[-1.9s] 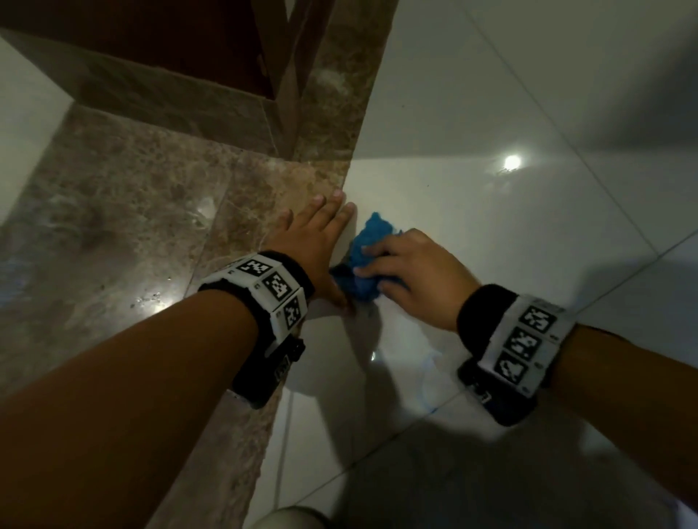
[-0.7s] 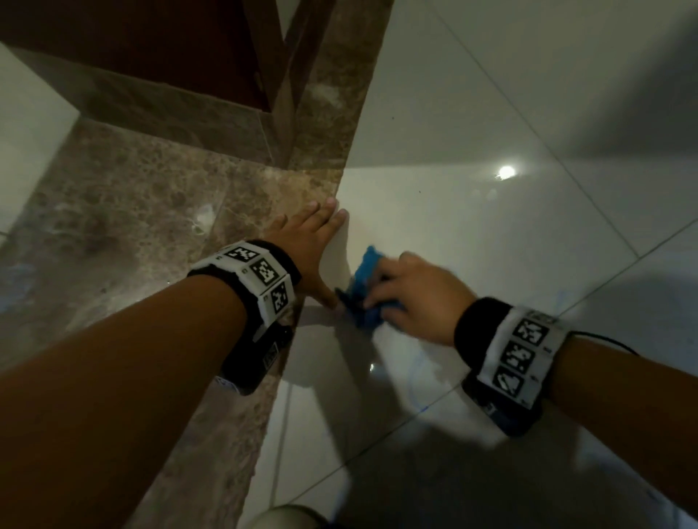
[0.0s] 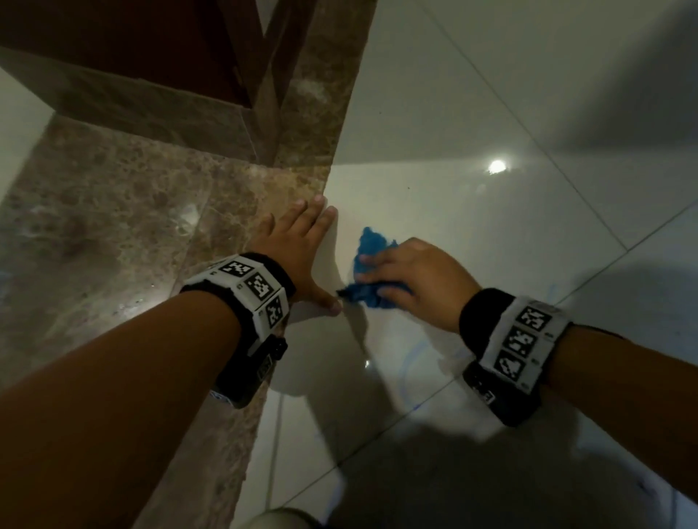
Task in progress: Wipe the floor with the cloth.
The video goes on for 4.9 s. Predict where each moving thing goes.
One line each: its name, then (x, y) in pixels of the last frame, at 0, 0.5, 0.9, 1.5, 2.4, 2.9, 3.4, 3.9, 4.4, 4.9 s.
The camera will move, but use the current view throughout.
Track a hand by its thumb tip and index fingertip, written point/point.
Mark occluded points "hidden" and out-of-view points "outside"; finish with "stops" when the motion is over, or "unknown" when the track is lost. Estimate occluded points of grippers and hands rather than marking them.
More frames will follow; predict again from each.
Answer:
blue cloth: (373, 268) (436, 212) (427, 225) (430, 250) (404, 243) (451, 215) (485, 236) (427, 296) (448, 270) (528, 246)
left hand: (339, 306)/(329, 204) (339, 307)/(329, 203) (346, 307)/(335, 198) (386, 321)/(382, 214) (388, 321)/(378, 212) (388, 321)/(373, 210) (405, 327)/(400, 213) (411, 327)/(417, 224) (410, 331)/(416, 226) (410, 334)/(414, 227)
right hand: (383, 292)/(360, 277) (441, 217)/(431, 192) (430, 238)/(420, 215) (430, 272)/(420, 249) (415, 262)/(396, 239) (454, 233)/(440, 211) (482, 254)/(473, 230) (437, 325)/(415, 306) (454, 293)/(434, 272) (525, 257)/(520, 231)

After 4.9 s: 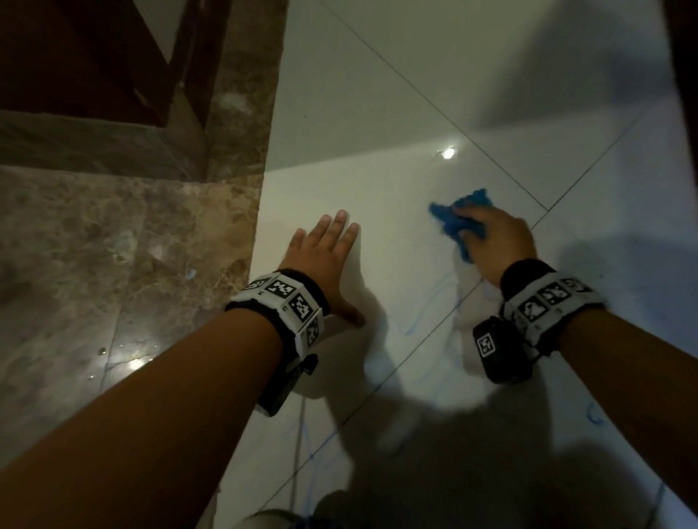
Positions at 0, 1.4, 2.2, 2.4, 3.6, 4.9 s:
blue cloth: (461, 220) (431, 255) (463, 248) (469, 247) (465, 247) (507, 261)
left hand: (365, 320)/(354, 219) (400, 346)/(377, 240) (427, 314)/(416, 216) (425, 316)/(415, 215) (429, 316)/(416, 214) (451, 320)/(445, 223)
right hand: (460, 231)/(452, 207) (436, 247)/(429, 230) (464, 265)/(461, 249) (478, 258)/(467, 227) (470, 264)/(457, 244) (510, 276)/(502, 253)

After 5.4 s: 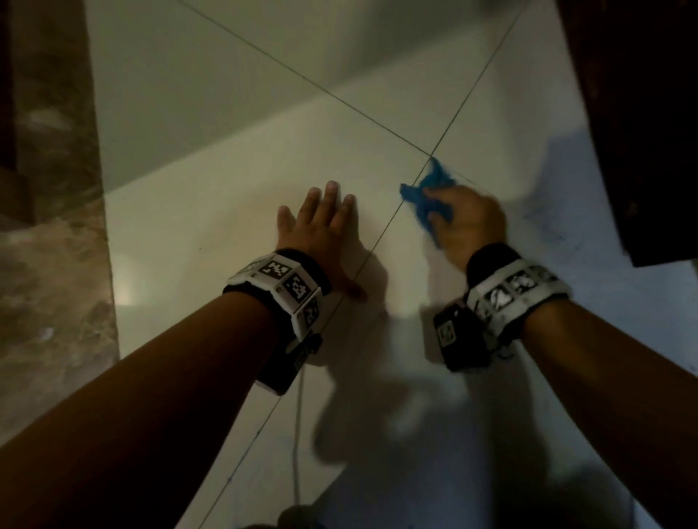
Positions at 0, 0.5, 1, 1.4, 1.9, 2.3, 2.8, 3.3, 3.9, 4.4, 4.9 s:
blue cloth: (430, 199) (388, 229) (384, 241) (409, 225) (438, 220) (439, 210) (451, 210) (488, 192) (531, 184) (543, 178) (507, 194)
left hand: (366, 297)/(349, 192) (364, 295)/(348, 191) (367, 290)/(348, 190) (365, 297)/(348, 192) (375, 283)/(373, 177) (379, 278)/(404, 182) (377, 278)/(409, 177) stops
right hand: (433, 214)/(424, 193) (396, 251)/(380, 229) (394, 252)/(375, 235) (410, 237)/(402, 219) (445, 235)/(440, 209) (448, 235)/(435, 219) (455, 235)/(444, 214) (492, 211)/(488, 194) (528, 196)/(524, 182) (534, 188)/(534, 171) (515, 211)/(507, 188)

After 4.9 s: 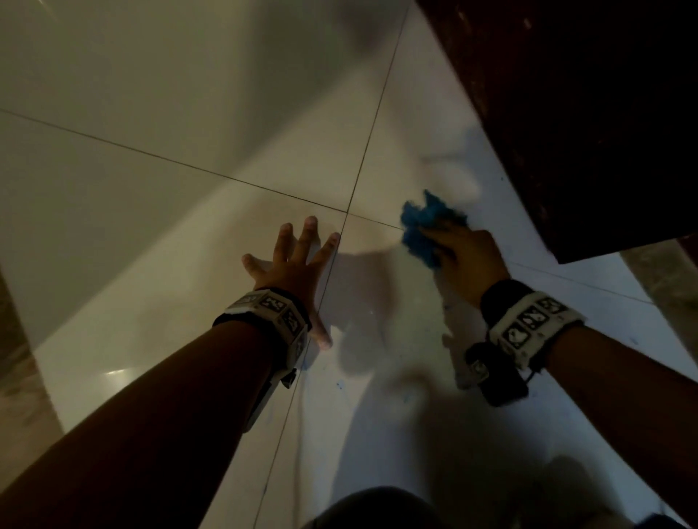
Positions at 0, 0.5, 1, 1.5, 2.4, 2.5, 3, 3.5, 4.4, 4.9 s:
blue cloth: (429, 228) (460, 201) (466, 207) (478, 225) (407, 248) (385, 265) (385, 255) (339, 255) (149, 336) (171, 418)
left hand: (327, 349)/(334, 235) (325, 349)/(334, 234) (325, 350)/(334, 235) (324, 350)/(334, 235) (324, 350)/(334, 237) (324, 348)/(334, 237) (326, 347)/(333, 236) (291, 365)/(245, 274) (170, 494)/(79, 415) (175, 464)/(120, 381)
right hand: (439, 242)/(427, 222) (459, 222)/(448, 204) (467, 222)/(464, 200) (478, 245)/(471, 223) (414, 272)/(400, 252) (402, 282)/(378, 262) (388, 269)/(386, 249) (347, 271)/(332, 251) (162, 348)/(135, 336) (181, 423)/(143, 393)

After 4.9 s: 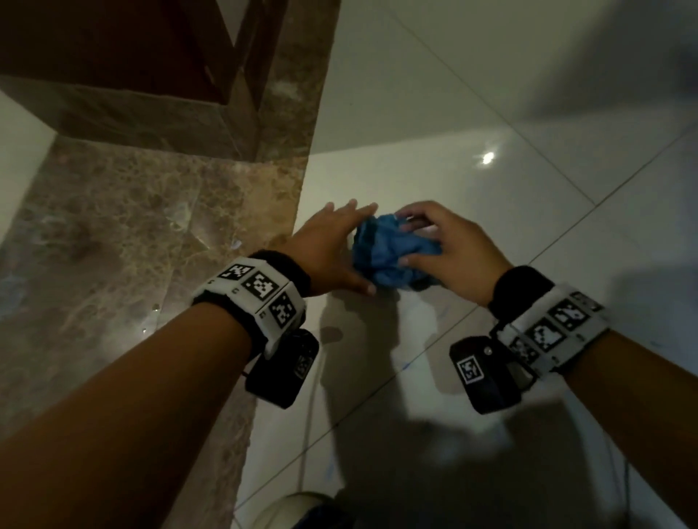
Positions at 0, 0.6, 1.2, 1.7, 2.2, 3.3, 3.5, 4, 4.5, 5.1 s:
blue cloth: (394, 252) (438, 215) (392, 244) (417, 238) (383, 237) (349, 253) (358, 233) (327, 297) (378, 275) (401, 275)
left hand: (372, 288)/(372, 203) (378, 228)/(384, 210) (369, 211)/(393, 206) (389, 210)/(406, 195) (347, 283)/(328, 213) (342, 305)/(322, 221) (327, 322)/(304, 223) (321, 326)/(303, 225) (321, 326)/(304, 223) (352, 346)/(356, 236)
right hand: (402, 259)/(396, 217) (453, 173)/(458, 174) (431, 205)/(425, 212) (423, 240)/(427, 218) (401, 256)/(386, 231) (365, 248)/(342, 236) (374, 239)/(353, 223) (345, 296)/(320, 288) (384, 275)/(361, 258) (417, 287)/(391, 267)

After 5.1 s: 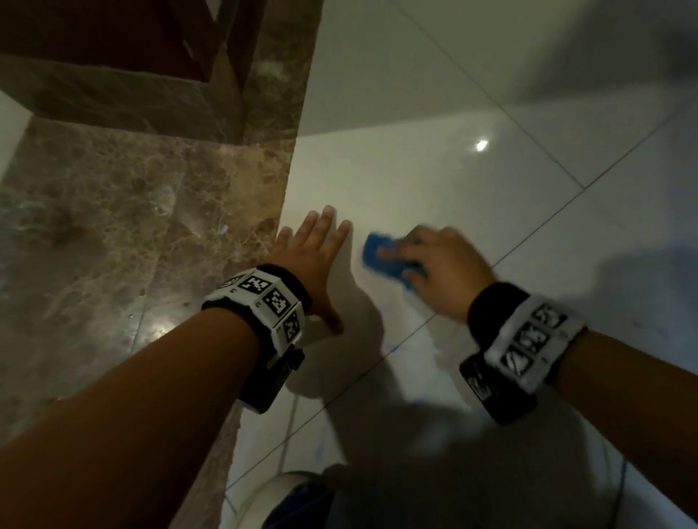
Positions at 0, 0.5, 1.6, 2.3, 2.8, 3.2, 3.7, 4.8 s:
blue cloth: (389, 259) (365, 308) (387, 297) (481, 234) (452, 254) (460, 254) (397, 298) (390, 330)
left hand: (341, 330)/(344, 219) (339, 324)/(343, 218) (353, 325)/(351, 216) (383, 322)/(383, 219) (384, 321)/(384, 220) (384, 322)/(383, 220) (362, 334)/(372, 230) (343, 344)/(361, 238)
right hand: (405, 270)/(379, 250) (388, 321)/(361, 307) (409, 311)/(385, 299) (484, 229)/(475, 203) (457, 254)/(440, 226) (464, 259)/(451, 228) (412, 307)/(387, 286) (386, 343)/(381, 330)

